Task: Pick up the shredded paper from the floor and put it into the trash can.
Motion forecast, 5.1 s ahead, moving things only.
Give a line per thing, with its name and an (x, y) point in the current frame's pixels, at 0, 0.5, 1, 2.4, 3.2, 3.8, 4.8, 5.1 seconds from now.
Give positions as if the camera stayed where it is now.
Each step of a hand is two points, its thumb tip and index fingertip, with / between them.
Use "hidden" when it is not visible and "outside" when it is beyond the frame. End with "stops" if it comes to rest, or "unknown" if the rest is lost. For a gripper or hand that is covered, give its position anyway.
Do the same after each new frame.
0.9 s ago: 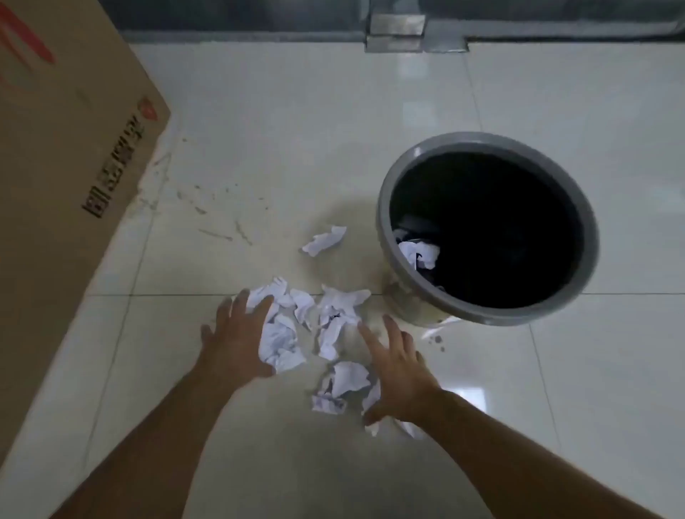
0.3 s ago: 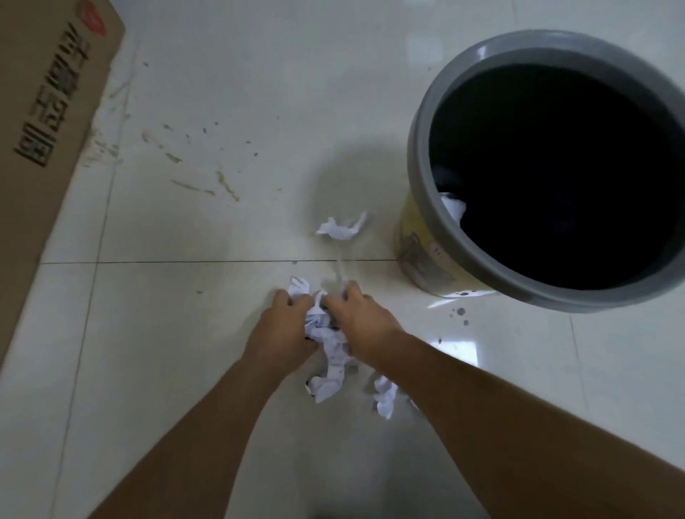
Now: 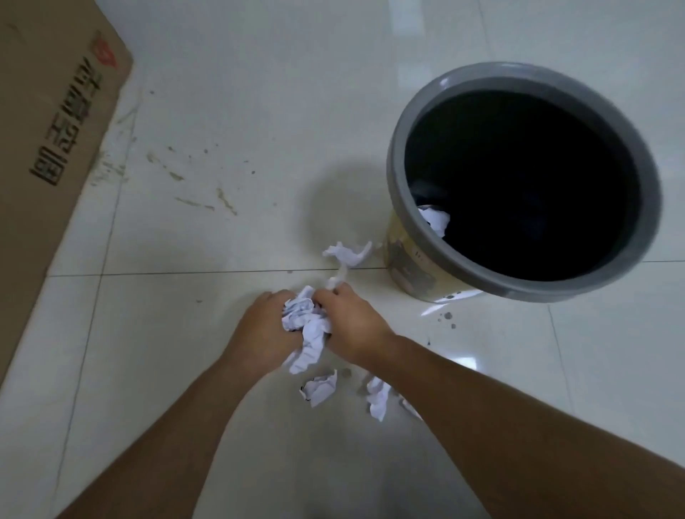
gray-rimmed trash can: (518, 187) (518, 187) (518, 187) (518, 187) (518, 187) (518, 187) (518, 187) (522, 201)
large bunch of crumpled white paper: (305, 324) (355, 71) (535, 132) (468, 221) (468, 221) (468, 221) (468, 221) hidden
small bunch of white paper scraps: (375, 397) (375, 397) (375, 397) (375, 397) (339, 330) (650, 69) hidden hidden
left hand: (295, 327)/(291, 326) (386, 43)/(339, 53) (594, 131)/(580, 112) (356, 329)/(366, 282) (336, 351)/(337, 319) (618, 118)/(618, 73) (419, 143)/(377, 109) (418, 180)/(406, 124)
right hand: (319, 328)/(311, 299) (394, 80)/(399, 14) (609, 142)/(613, 92) (430, 436)/(389, 343) (349, 340)/(342, 316) (620, 126)/(657, 60) (628, 189)/(662, 156) (629, 217)/(640, 176)

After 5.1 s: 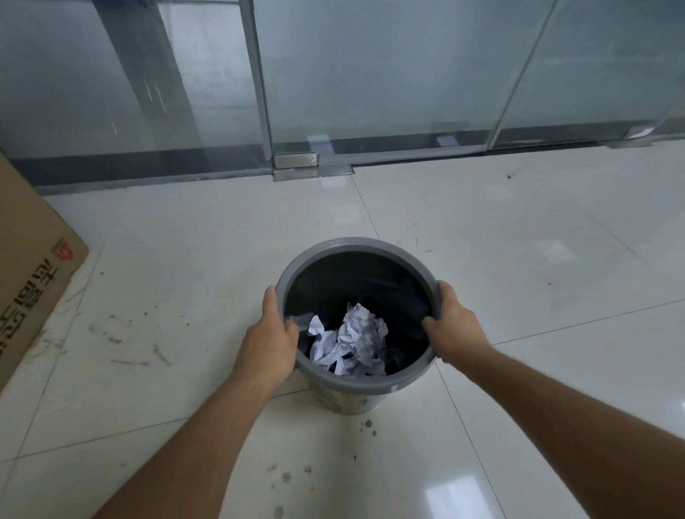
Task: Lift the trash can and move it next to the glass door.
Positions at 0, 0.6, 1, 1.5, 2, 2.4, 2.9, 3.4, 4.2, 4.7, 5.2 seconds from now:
gray-rimmed trash can: (359, 323) hidden hidden hidden hidden hidden hidden hidden hidden hidden outside

